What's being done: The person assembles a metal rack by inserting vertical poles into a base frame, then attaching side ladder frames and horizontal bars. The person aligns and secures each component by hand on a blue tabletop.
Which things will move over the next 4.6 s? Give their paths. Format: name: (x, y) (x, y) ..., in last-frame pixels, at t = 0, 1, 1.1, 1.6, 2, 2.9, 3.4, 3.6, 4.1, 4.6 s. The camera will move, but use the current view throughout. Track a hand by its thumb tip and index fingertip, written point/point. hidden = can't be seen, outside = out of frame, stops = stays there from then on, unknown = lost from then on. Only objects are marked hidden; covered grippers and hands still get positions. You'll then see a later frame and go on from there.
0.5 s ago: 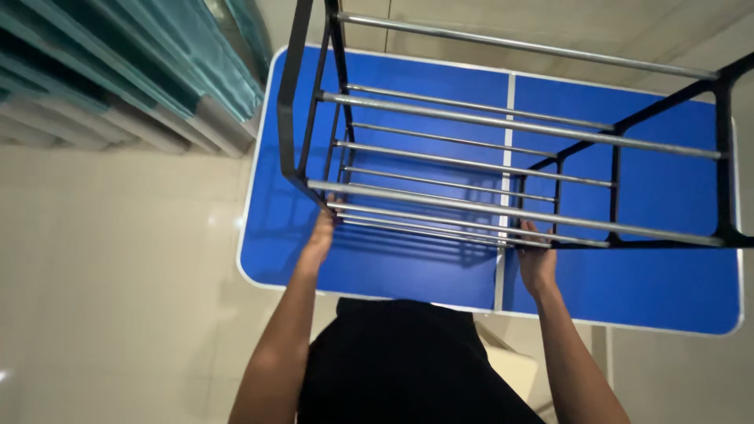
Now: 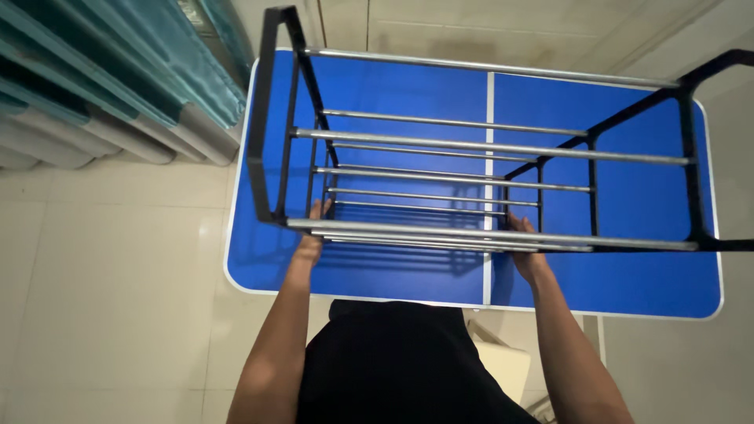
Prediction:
black-framed rack with silver bars: (445, 177) (455, 153) (451, 153) (430, 168) (423, 183) (423, 183) (425, 185) (429, 187) (418, 203) (421, 206)
left hand: (318, 203)/(325, 195) (317, 238)/(331, 234) (313, 242)/(328, 249) (311, 262)/(326, 271) (303, 208)/(299, 205) (313, 152)/(296, 157) (322, 128)/(328, 147) (318, 135)/(325, 155) (285, 170)/(306, 183) (286, 188)/(308, 191)
right hand: (525, 217)/(507, 213) (568, 248)/(524, 250) (580, 249)/(527, 256) (559, 249)/(531, 268) (571, 210)/(556, 206) (549, 176)/(540, 174) (536, 141)/(517, 158) (536, 144)/(515, 165) (546, 162)/(512, 176) (555, 187)/(524, 191)

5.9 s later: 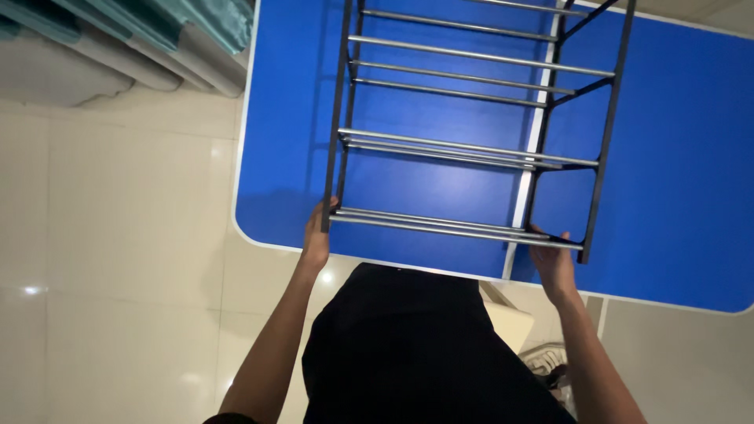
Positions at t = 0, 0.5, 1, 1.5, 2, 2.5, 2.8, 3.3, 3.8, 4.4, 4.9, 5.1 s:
black-framed rack with silver bars: (457, 114) (453, 117) (453, 110) (443, 92) (470, 80) (480, 107) (477, 116) (495, 109) (516, 89) (516, 89) (538, 91) (537, 89)
left hand: (323, 207)/(335, 200) (328, 174)/(336, 173) (323, 149)/(322, 150) (325, 85)/(330, 102) (318, 112)/(325, 97) (337, 151)/(330, 123) (342, 167)/(315, 117) (329, 143)/(304, 97) (319, 140)/(259, 84) (316, 83)/(264, 11) (327, 61)/outside (331, 56)/outside
right hand: (568, 235)/(532, 230) (605, 216)/(557, 210) (606, 187)/(574, 183) (561, 124)/(552, 131) (595, 159)/(601, 145) (557, 208)/(572, 190) (564, 230)/(593, 200) (613, 213)/(641, 188) (636, 220)/(703, 206) (698, 207)/outside outside outside

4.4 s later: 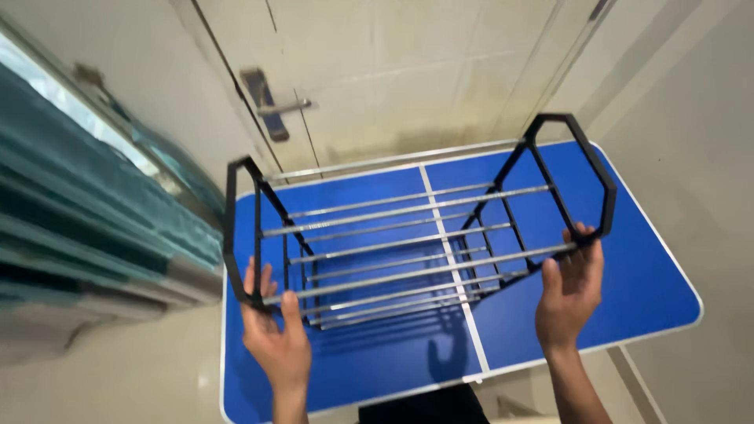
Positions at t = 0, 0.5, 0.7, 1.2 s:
black-framed rack with silver bars: (398, 241) (411, 242) (412, 240) (413, 228)
left hand: (289, 289)/(248, 264) (291, 274)/(246, 241) (293, 270)/(252, 235) (294, 270)/(256, 234)
right hand: (549, 257)/(591, 227) (576, 225)/(594, 190) (558, 219)/(575, 184) (576, 212)/(561, 191)

